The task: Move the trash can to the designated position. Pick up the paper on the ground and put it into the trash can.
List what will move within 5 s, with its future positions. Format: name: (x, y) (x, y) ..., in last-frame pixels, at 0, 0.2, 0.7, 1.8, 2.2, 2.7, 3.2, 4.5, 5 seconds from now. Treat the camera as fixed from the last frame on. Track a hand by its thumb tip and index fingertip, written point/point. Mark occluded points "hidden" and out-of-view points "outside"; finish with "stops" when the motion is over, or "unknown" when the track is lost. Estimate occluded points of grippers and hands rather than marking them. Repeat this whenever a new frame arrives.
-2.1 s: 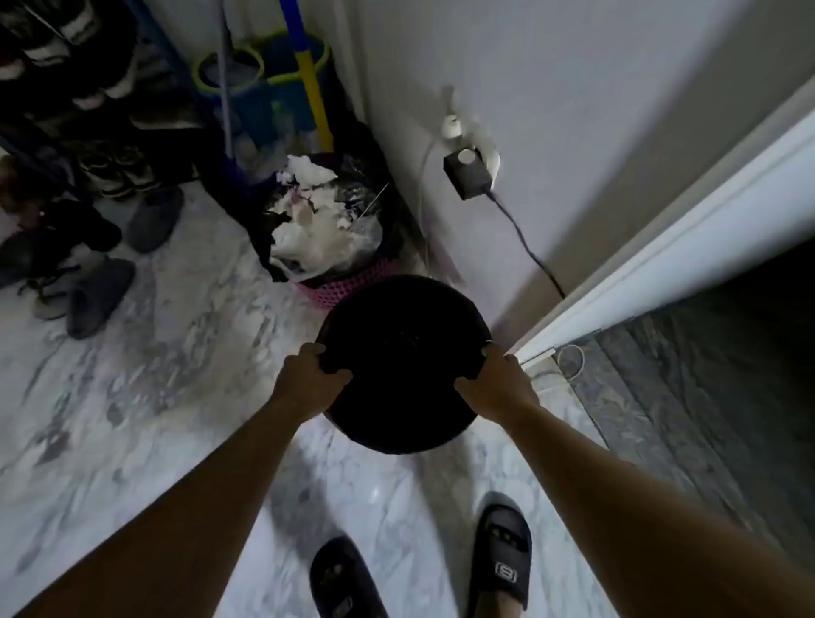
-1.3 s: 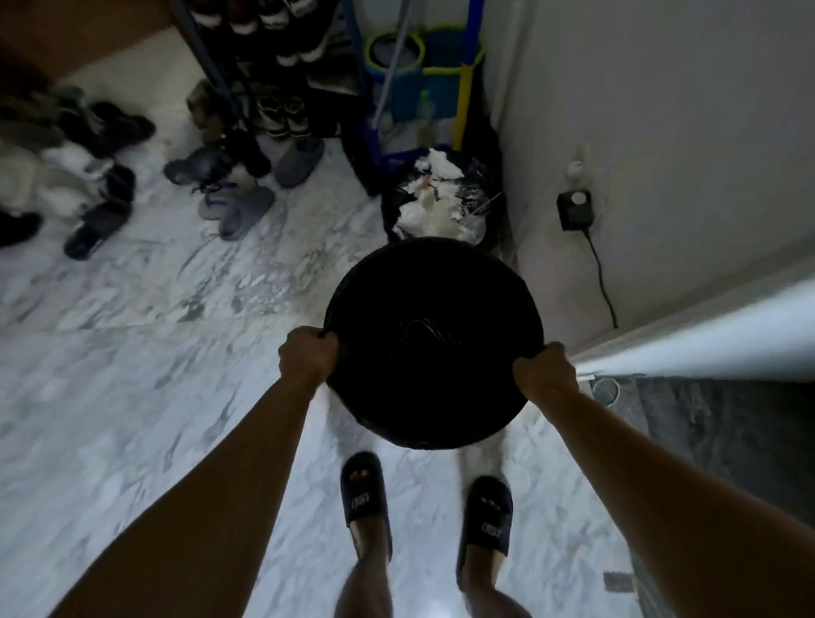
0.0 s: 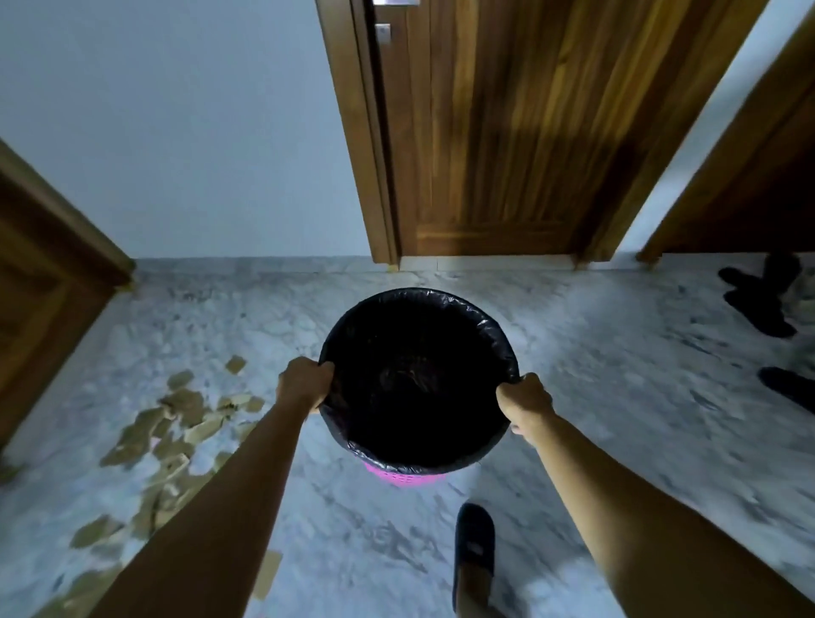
pink trash can with black liner: (418, 382) (416, 353) (434, 364) (381, 373) (381, 373) hidden hidden hidden hidden
left hand: (328, 369)/(327, 388) (346, 347)/(347, 360) (389, 359)/(392, 368) (152, 445)/(136, 441) outside outside outside outside outside
right hand: (504, 388)/(511, 389) (487, 362)/(495, 362) (479, 375)/(485, 373) (224, 409)/(208, 384) outside outside outside outside outside

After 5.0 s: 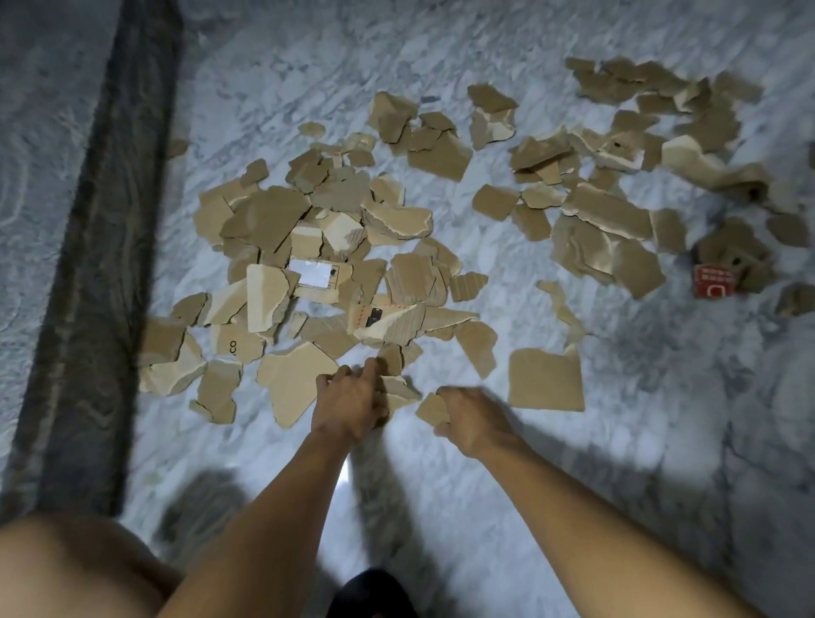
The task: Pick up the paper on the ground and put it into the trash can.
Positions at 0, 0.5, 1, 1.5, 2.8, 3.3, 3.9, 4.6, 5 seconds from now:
stack of torn cardboard scraps: (395, 394) (460, 402) (458, 366) (488, 419) (514, 362) (415, 342) (320, 390) (323, 387) (316, 375)
square cardboard piece stacked with scraps: (546, 378) (537, 382) (539, 382) (557, 373) (570, 398) (498, 370) (426, 400) (360, 335) (424, 303)
left hand: (381, 407)/(372, 370) (450, 422)/(441, 376) (442, 378)/(438, 352) (459, 428)/(463, 406) (491, 369)/(483, 349) (409, 353)/(402, 336) (322, 393)/(308, 360) (334, 400)/(305, 359) (320, 374)/(316, 345)
right hand: (438, 426)/(442, 394) (535, 396)/(543, 359) (536, 393)/(543, 362) (567, 401)/(566, 361) (580, 427)/(598, 394) (513, 400)/(514, 362) (442, 420)/(451, 378) (389, 338)/(376, 324) (440, 325)/(429, 293)

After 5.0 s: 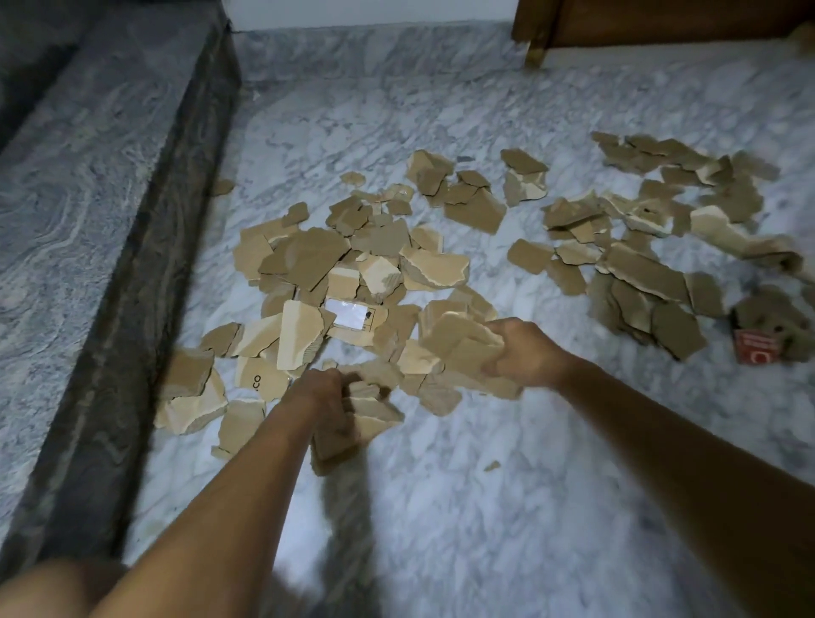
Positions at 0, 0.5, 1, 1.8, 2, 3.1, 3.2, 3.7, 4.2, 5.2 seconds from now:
stack of torn cardboard scraps: (357, 420) (473, 405) (471, 408) (457, 422) (454, 411) (480, 354) (485, 351) (408, 354) (376, 412) (453, 406)
square cardboard piece stacked with scraps: (469, 350) (543, 397) (552, 366) (523, 368) (513, 339) (570, 463) (568, 463) (477, 411) (446, 390) (549, 385)
left hand: (353, 420)/(349, 388) (462, 400)/(482, 370) (472, 421)/(467, 383) (451, 435)/(449, 404) (447, 422)/(450, 390) (487, 367)/(466, 332) (493, 363)/(472, 328) (420, 365)/(403, 350) (389, 428)/(364, 390) (454, 410)/(449, 382)
right hand: (484, 375)/(472, 341) (573, 419)/(558, 390) (560, 389)/(562, 366) (534, 387)/(539, 369) (527, 362)/(526, 334) (590, 491)/(573, 444) (589, 493)/(577, 447) (484, 442)/(489, 408) (460, 405)/(464, 373) (560, 405)/(561, 376)

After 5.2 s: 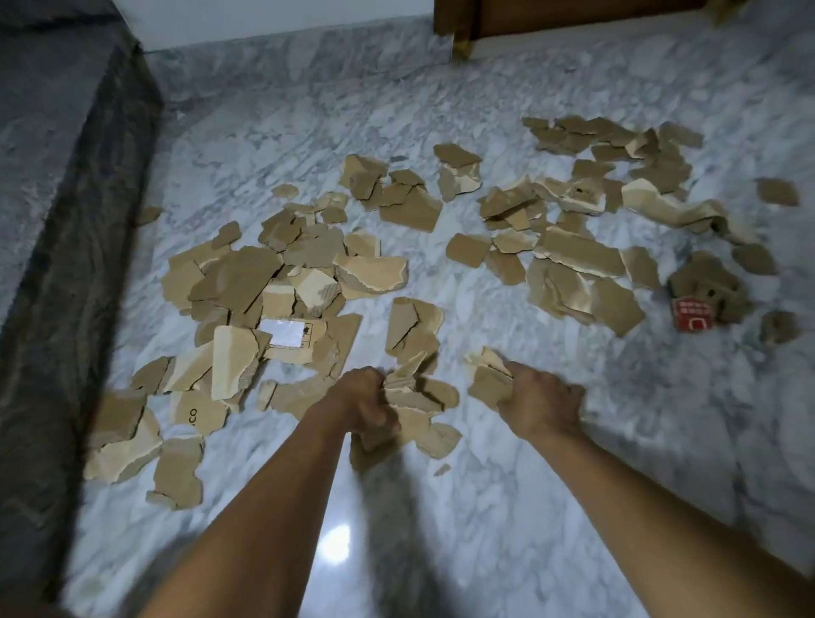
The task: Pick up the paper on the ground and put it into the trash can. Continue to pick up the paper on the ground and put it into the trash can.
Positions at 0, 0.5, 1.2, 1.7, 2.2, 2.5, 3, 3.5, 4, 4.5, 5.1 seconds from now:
stack of torn cardboard scraps: (397, 414) (370, 382) (358, 393) (510, 338) outside hidden hidden hidden hidden hidden hidden
square cardboard piece stacked with scraps: (492, 380) (462, 419) (454, 422) (558, 367) outside hidden hidden hidden hidden hidden hidden
small handful of cardboard scraps: hidden hidden hidden hidden hidden hidden hidden hidden hidden (422, 391) (469, 377)
left hand: (397, 418)/(393, 390) (381, 393)/(361, 367) (365, 393)/(342, 360) (530, 364)/(532, 339) outside unknown
right hand: (503, 399)/(503, 368) (463, 441)/(465, 404) (448, 444)/(454, 417) (542, 365)/(534, 352) outside unknown

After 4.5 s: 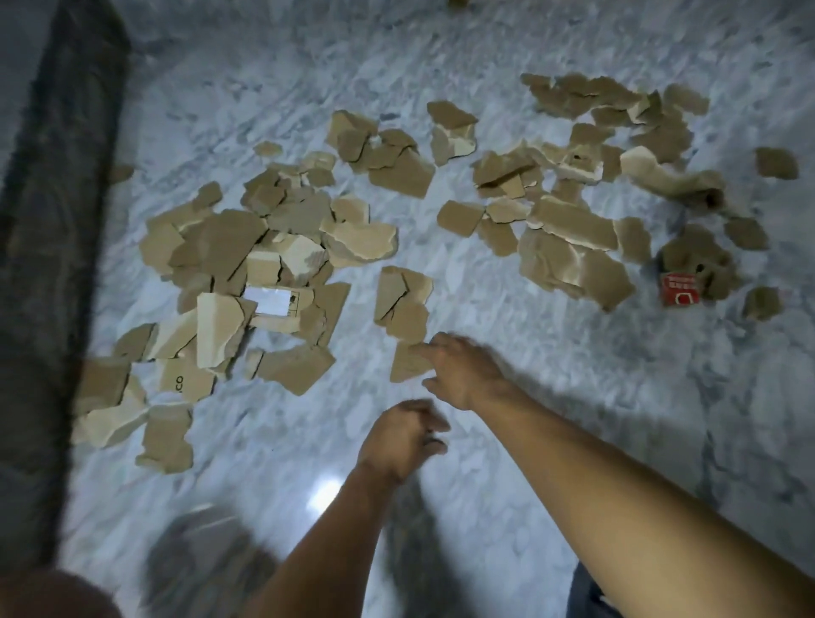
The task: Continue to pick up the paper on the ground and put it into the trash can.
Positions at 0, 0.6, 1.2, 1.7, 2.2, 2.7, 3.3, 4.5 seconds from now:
bunch of brown cardboard scraps: (402, 301) (402, 301) (409, 294) (423, 287) (496, 280) (544, 263) (563, 272) (502, 239)
small handful of cardboard scraps: (410, 362) (457, 349) (470, 317) (494, 315) (548, 261) (617, 287) (622, 302) (607, 284)
left hand: (442, 444)/(444, 429) (395, 385)/(402, 383) (423, 311)/(397, 305) (421, 276)/(410, 278) (494, 299)/(484, 289) (537, 277)/(524, 259) (548, 291)/(534, 268) (501, 266)/(490, 251)
right hand: (426, 378)/(413, 346) (462, 356)/(458, 348) (476, 317)/(477, 307) (484, 309)/(496, 315) (553, 270)/(559, 253) (602, 267)/(611, 269) (626, 307)/(628, 298) (599, 281)/(607, 290)

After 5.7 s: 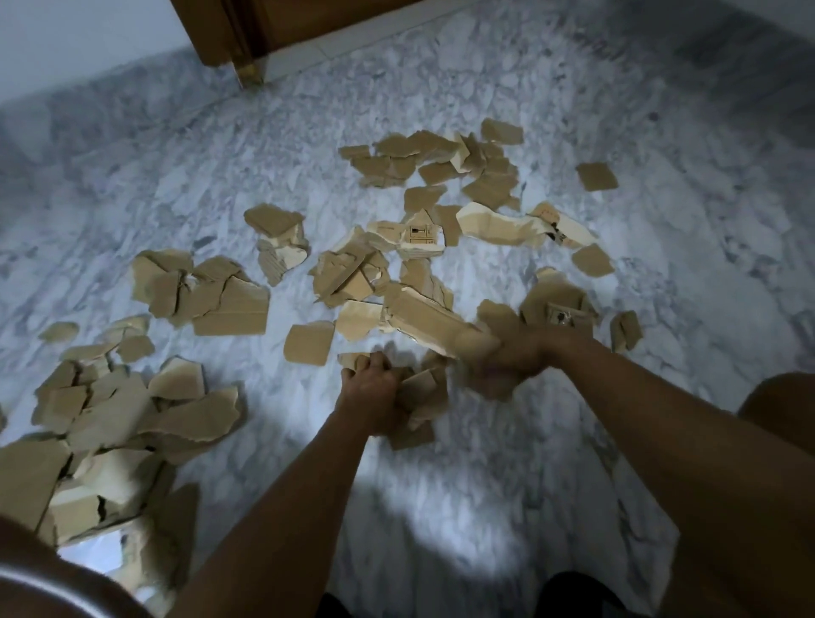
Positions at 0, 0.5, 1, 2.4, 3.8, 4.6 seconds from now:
bunch of brown cardboard scraps: (413, 395) (382, 386) (368, 411) (340, 368) (380, 343) (453, 340)
small handful of cardboard scraps: (484, 359) (424, 324) (439, 324) (464, 322) (462, 342) (523, 351)
left hand: (415, 416)/(408, 370) (368, 412)/(371, 364) (353, 430)/(352, 402) (337, 380)/(321, 343) (378, 360)/(364, 320) (450, 370)/(441, 330)
right hand: (472, 370)/(485, 349) (424, 337)/(439, 303) (435, 350)/(448, 324) (476, 334)/(483, 314) (473, 351)/(478, 339) (535, 370)/(547, 335)

